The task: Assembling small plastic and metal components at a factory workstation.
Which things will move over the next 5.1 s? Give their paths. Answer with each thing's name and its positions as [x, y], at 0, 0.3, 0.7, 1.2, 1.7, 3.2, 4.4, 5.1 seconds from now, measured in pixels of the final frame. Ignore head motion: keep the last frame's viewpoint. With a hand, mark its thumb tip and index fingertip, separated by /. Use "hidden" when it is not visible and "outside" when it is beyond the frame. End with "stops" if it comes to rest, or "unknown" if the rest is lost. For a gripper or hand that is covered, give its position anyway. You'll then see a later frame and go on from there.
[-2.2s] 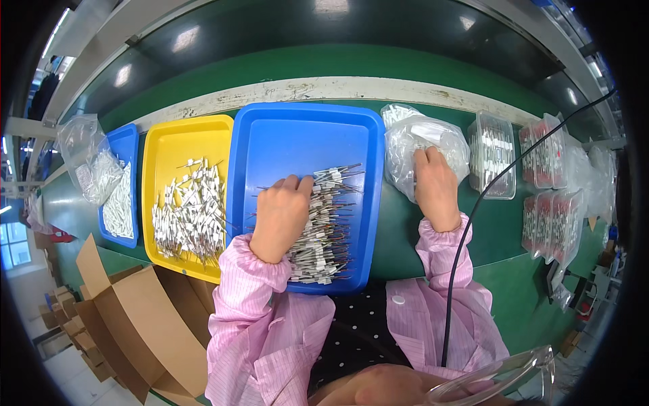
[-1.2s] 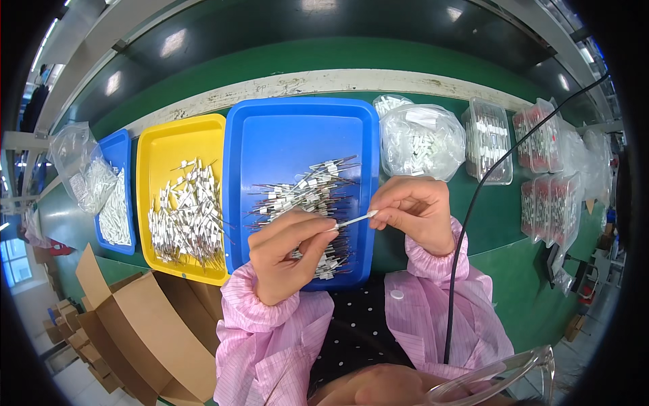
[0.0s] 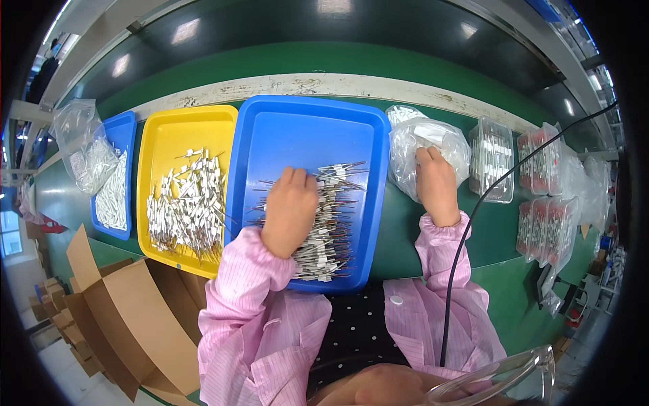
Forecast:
white component with wire leads: hidden hidden [335, 223] [348, 230] [334, 237] [339, 245] hidden hidden
small white sleeve: hidden [429, 153] [379, 217] [363, 238] [347, 231] [362, 235] hidden hidden
white component with wire leads: hidden [340, 160] [340, 160] [340, 160] [340, 160] [340, 160] hidden [325, 212]
left hand: [305, 193]/[310, 186] [313, 184]/[314, 175] [323, 227]/[322, 212] [331, 238]/[338, 226] [303, 242]/[319, 234] [331, 248]/[333, 238] [341, 172]/[347, 163] [304, 216]/[312, 205]
right hand: [423, 170]/[419, 156] [431, 165]/[430, 154] [385, 218]/[385, 210] [376, 235]/[370, 232] [358, 241]/[353, 229] [375, 235]/[374, 227] [427, 165]/[426, 162] [420, 174]/[420, 170]

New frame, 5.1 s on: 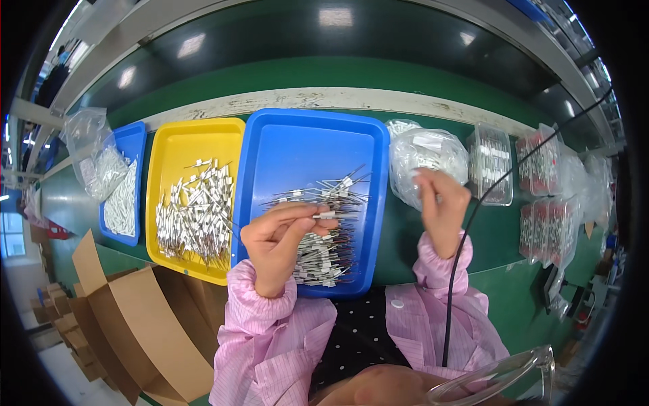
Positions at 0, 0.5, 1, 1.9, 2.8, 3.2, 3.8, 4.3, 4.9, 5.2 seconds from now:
white component with wire leads: [327, 215] [334, 237] [350, 251] hidden hidden hidden hidden hidden hidden hidden
small white sleeve: [416, 174] [367, 227] [360, 244] hidden hidden hidden hidden hidden hidden hidden
white component with wire leads: hidden hidden hidden hidden [336, 232] [338, 236] [350, 251] hidden hidden hidden
small white sleeve: hidden hidden hidden hidden [370, 225] [373, 226] [369, 242] hidden hidden hidden
small white sleeve: hidden hidden hidden hidden hidden hidden hidden hidden [437, 170] [422, 178]
left hand: [307, 219]/[315, 209] [315, 244]/[320, 234] [328, 258]/[336, 252] [296, 195]/[296, 192] [329, 234]/[332, 227] [333, 237]/[335, 229] [339, 259]/[351, 251] [292, 217]/[304, 194] [295, 209]/[303, 194] [313, 221]/[325, 204]
right hand: [418, 179]/[417, 176] [367, 230]/[366, 220] [359, 246]/[359, 239] [427, 177]/[424, 171] [375, 228]/[371, 216] [377, 233]/[375, 222] [355, 259]/[357, 243] [419, 177]/[421, 169] [437, 171]/[437, 165] [427, 176]/[427, 171]

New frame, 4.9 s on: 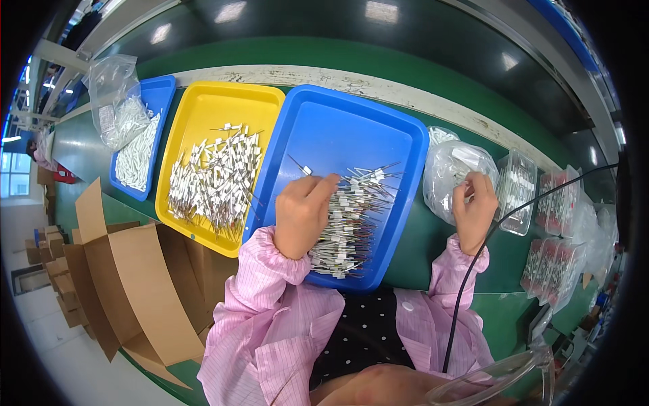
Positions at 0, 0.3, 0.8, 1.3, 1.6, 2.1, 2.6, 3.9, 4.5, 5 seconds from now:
white component with wire leads: hidden [350, 200] [354, 232] [357, 229] [356, 234] [363, 243] [370, 257] [330, 236] [360, 245] [364, 248]
small white sleeve: [467, 184] [455, 189] [419, 225] [396, 225] [402, 227] [396, 234] [376, 250] [349, 223] [378, 239] hidden
left hand: [322, 192]/[334, 179] [341, 209]/[359, 195] [349, 238]/[352, 229] [352, 231]/[369, 212] [347, 235]/[364, 214] [350, 245]/[367, 231] [354, 273]/[379, 274] [333, 223]/[338, 218] [335, 247]/[360, 236] [345, 248]/[362, 238]
right hand: [467, 184]/[468, 179] [460, 188]/[461, 183] [422, 230]/[426, 218] [401, 229]/[399, 218] [407, 233]/[406, 221] [400, 234]/[404, 226] [376, 256]/[377, 250] [357, 236]/[353, 204] [365, 246]/[364, 231] [372, 244]/[368, 233]

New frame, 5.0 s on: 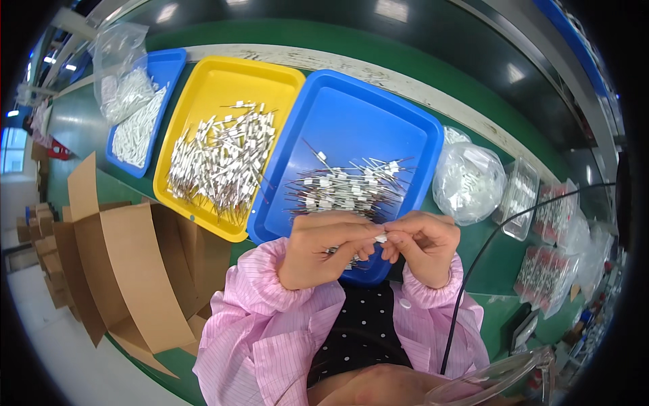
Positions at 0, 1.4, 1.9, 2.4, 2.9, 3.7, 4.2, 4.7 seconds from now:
white component with wire leads: hidden hidden hidden [366, 188] [357, 189] [362, 217] [380, 237] [372, 233]
small white sleeve: hidden hidden [482, 181] [412, 194] [394, 203] [403, 211] [388, 235] [389, 228]
left hand: [362, 238]/[382, 228] [342, 211]/[354, 191] [345, 214]/[354, 206] [364, 191]/[375, 184] [354, 195]/[364, 183] [357, 224]/[362, 212] [358, 243]/[383, 227] [353, 229]/[373, 207]
right hand: [389, 235]/[386, 223] [467, 187]/[465, 180] [482, 183]/[483, 184] [413, 200]/[413, 187] [392, 211]/[392, 200] [402, 216]/[403, 204] [389, 235]/[393, 227] [387, 226]/[389, 221]

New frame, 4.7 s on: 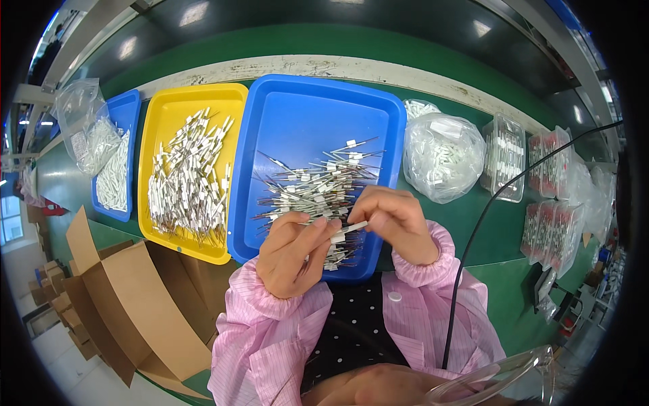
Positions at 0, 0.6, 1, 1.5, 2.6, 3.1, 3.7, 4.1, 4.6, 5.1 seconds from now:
white component with wire leads: [351, 143] [351, 143] [353, 166] [355, 219] [362, 242] [215, 180] hidden hidden hidden hidden
small white sleeve: hidden hidden hidden [394, 213] [377, 234] hidden hidden hidden hidden hidden
white component with wire leads: [279, 163] [279, 163] [279, 163] [279, 163] [279, 163] [279, 163] [316, 192] [354, 220] [367, 241] [266, 179]
small white sleeve: hidden hidden hidden hidden hidden hidden [445, 149] [396, 205] [383, 233] hidden
left hand: [320, 235]/[325, 214] [273, 174]/[286, 149] [349, 150]/[354, 145] [342, 220]/[335, 204] [343, 241]/[348, 242] [206, 193]/[209, 182] [281, 182]/[293, 165] [344, 222]/[352, 213] [351, 239]/[363, 230] [257, 197]/[263, 183]
right hand: [355, 224]/[355, 219] [442, 161]/[443, 145] [437, 155]/[440, 151] [401, 213]/[396, 203] [374, 239]/[376, 229] [442, 161]/[443, 152] [450, 156]/[451, 152] [403, 207]/[401, 196] [389, 232]/[391, 224] [413, 174]/[414, 168]

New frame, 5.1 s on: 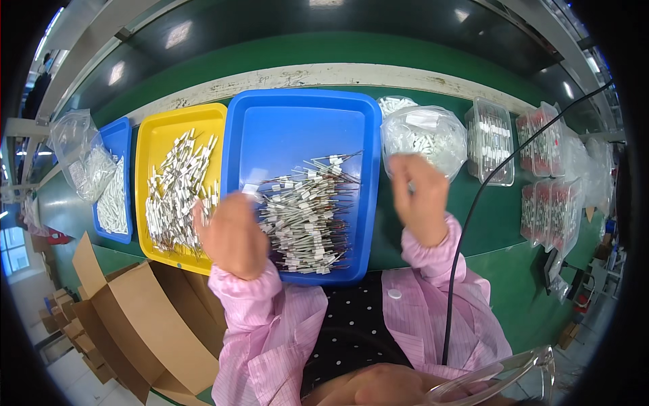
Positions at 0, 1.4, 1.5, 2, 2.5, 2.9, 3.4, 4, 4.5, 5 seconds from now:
white component with wire leads: hidden [323, 198] [324, 201] [331, 204] [322, 218] [321, 230] [341, 236] [348, 239] [332, 237] [178, 213]
small white sleeve: hidden hidden hidden [399, 174] [373, 222] [374, 223] [362, 229] [362, 232] [352, 230] hidden
left hand: [243, 209]/[246, 195] [312, 199]/[314, 187] [313, 203]/[316, 191] [315, 208]/[321, 193] [301, 221]/[308, 206] [304, 232]/[304, 218] [321, 233]/[326, 223] [332, 241]/[340, 234] [319, 240]/[322, 231] [181, 225]/[179, 216]
right hand: [392, 171]/[392, 165] [417, 176]/[418, 170] [415, 175]/[418, 172] [407, 178]/[402, 170] [371, 225]/[368, 212] [374, 222]/[377, 213] [372, 225]/[371, 220] [362, 231]/[360, 225] [347, 233]/[346, 225] [436, 160]/[436, 158]

